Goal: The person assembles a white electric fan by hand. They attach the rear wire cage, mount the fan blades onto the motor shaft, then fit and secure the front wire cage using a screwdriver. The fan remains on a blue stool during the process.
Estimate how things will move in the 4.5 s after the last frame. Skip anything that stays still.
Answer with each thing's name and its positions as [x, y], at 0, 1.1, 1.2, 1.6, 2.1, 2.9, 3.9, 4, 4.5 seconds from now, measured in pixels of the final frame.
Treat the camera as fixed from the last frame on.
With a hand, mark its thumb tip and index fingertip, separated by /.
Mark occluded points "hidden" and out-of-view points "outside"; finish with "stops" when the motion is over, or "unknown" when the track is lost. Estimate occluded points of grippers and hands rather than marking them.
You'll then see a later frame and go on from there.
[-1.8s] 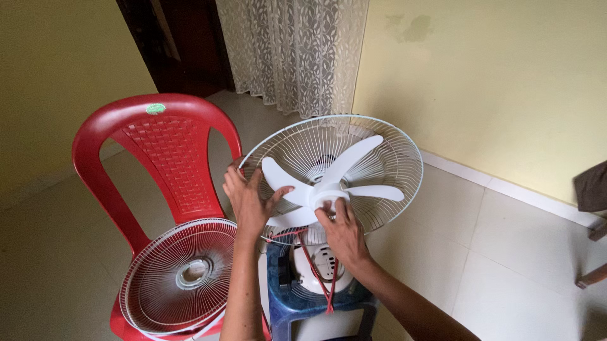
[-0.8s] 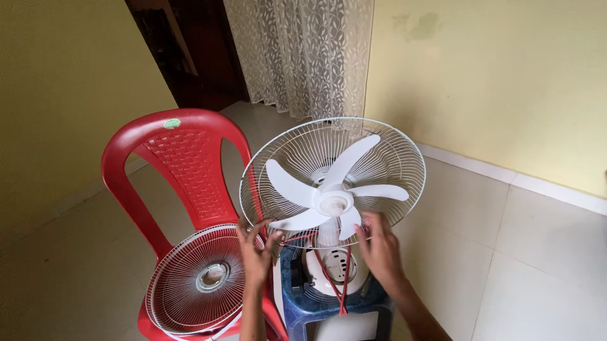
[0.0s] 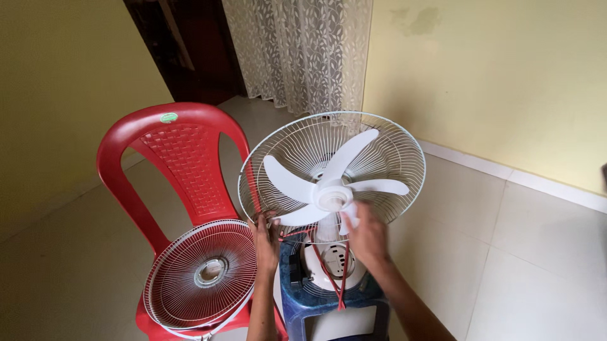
white wire front fan cage with plastic rim: [206, 275] [206, 275] [206, 275] [206, 275] [206, 275] [198, 261] [256, 267] [264, 265] [303, 278]
left hand: [275, 220]/[269, 214] [274, 237]/[266, 238] [279, 245]/[270, 243] [268, 277]/[256, 268] [206, 308]/[198, 317] [179, 317]/[182, 312] [146, 285]/[172, 250] [154, 276]/[180, 238] [194, 271]/[223, 232]
right hand: [344, 214]/[355, 203] [393, 221]/[406, 218] [385, 227]/[397, 220] [357, 245]/[361, 245] [314, 285]/[316, 285] [235, 288]/[229, 284] [333, 229]/[326, 220] [351, 226]/[342, 218] [371, 245]/[356, 236]

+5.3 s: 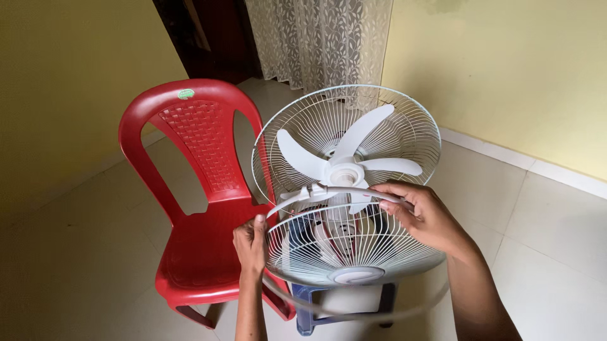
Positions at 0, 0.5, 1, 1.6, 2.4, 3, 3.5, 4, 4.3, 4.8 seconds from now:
white wire front fan cage with plastic rim: [353, 243] [341, 230] [337, 218] [313, 213] [254, 191] [267, 197] [280, 185] [281, 210] [281, 190] [291, 182]
left hand: [259, 213]/[261, 235] [267, 194]/[267, 215] [235, 211]/[244, 220] [233, 244]/[247, 246] [184, 255]/[201, 223] [182, 253]/[193, 224] [200, 232]/[220, 218] [198, 238]/[211, 223] [191, 239]/[204, 215] [188, 237]/[204, 212]
right hand: [381, 207]/[370, 191] [402, 205]/[385, 173] [414, 181]/[414, 166] [391, 179]/[391, 162] [392, 222]/[385, 193] [414, 224]/[408, 211] [416, 206]/[413, 194] [417, 207]/[416, 196] stops

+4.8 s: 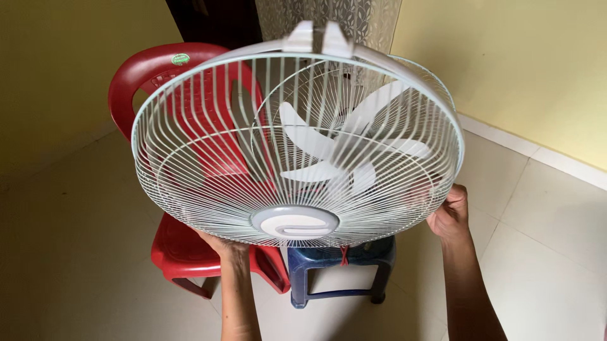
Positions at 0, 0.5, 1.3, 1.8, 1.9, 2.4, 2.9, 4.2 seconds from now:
white wire front fan cage with plastic rim: [296, 163] [303, 161] [304, 183] [307, 199] [305, 200] [312, 206] [308, 220] [308, 227]
left hand: [187, 215]/[203, 189] [186, 212]/[208, 187] [198, 221]/[221, 192] [207, 224]/[224, 200] [209, 228]/[229, 205] [231, 234]/[241, 214] [230, 235]/[243, 221] [293, 191]/[273, 181]
right hand: [428, 197]/[426, 188] [428, 197]/[429, 183] [449, 182]/[435, 169] [448, 181]/[426, 178] [446, 185]/[424, 176] [396, 182]/[400, 187] [379, 206]/[387, 213] [375, 207]/[375, 211]

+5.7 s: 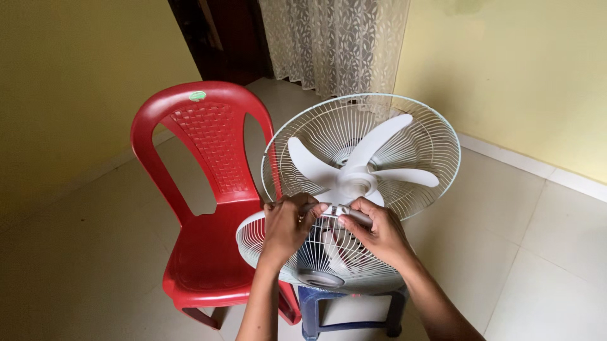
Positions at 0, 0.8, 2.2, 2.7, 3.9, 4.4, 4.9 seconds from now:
white wire front fan cage with plastic rim: [322, 249] [322, 249] [312, 234] [309, 221] [365, 169] [355, 173] [352, 173]
left hand: [328, 210]/[318, 206] [333, 211]/[317, 207] [248, 257]/[264, 244] [232, 254]/[247, 234] [259, 198]/[271, 199] [254, 194]/[261, 196] [251, 187]/[259, 190]
right hand: [343, 220]/[349, 219] [342, 212]/[347, 208] [402, 237]/[387, 229] [423, 231]/[414, 219] [471, 148]/[461, 144] [466, 165]/[461, 162] [464, 169]/[468, 162]

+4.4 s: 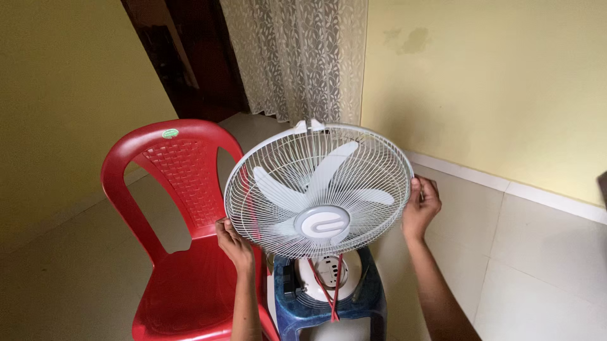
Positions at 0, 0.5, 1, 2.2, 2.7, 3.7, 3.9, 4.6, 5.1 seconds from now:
left hand: [226, 220]/[234, 221] [224, 213]/[233, 216] [220, 220]/[233, 216] [201, 239]/[213, 239] [203, 236]/[217, 223] [224, 236]/[229, 227] [235, 238]/[224, 227] [233, 231]/[234, 225] [229, 220]/[237, 221]
right hand: [416, 181]/[412, 179] [412, 184]/[414, 178] [415, 188]/[410, 185] [434, 196]/[422, 201] [440, 206]/[432, 202] [433, 183]/[427, 174] [419, 167]/[411, 166] [416, 184]/[410, 182] [418, 192]/[413, 187]

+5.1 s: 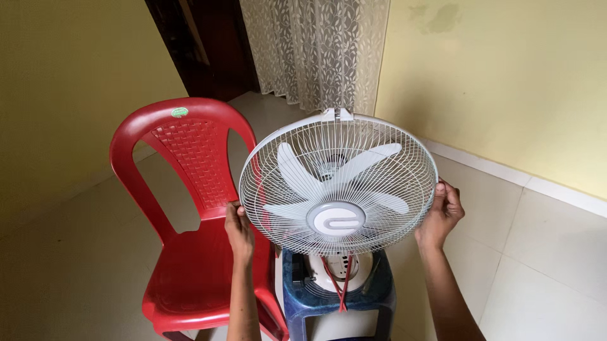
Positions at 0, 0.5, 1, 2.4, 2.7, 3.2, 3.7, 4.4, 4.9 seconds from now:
left hand: [240, 205]/[248, 206] [239, 200]/[247, 196] [240, 199]/[252, 195] [256, 222]/[265, 203] [248, 188]/[236, 181] [338, 180]/[307, 108] [335, 183]/[323, 106] stops
right hand: [442, 186]/[437, 179] [441, 186]/[434, 180] [443, 188]/[433, 184] [396, 210]/[419, 181] [395, 213]/[419, 182] [396, 217]/[419, 187] [406, 216]/[418, 191] [395, 231]/[411, 195] [363, 276]/[372, 277]

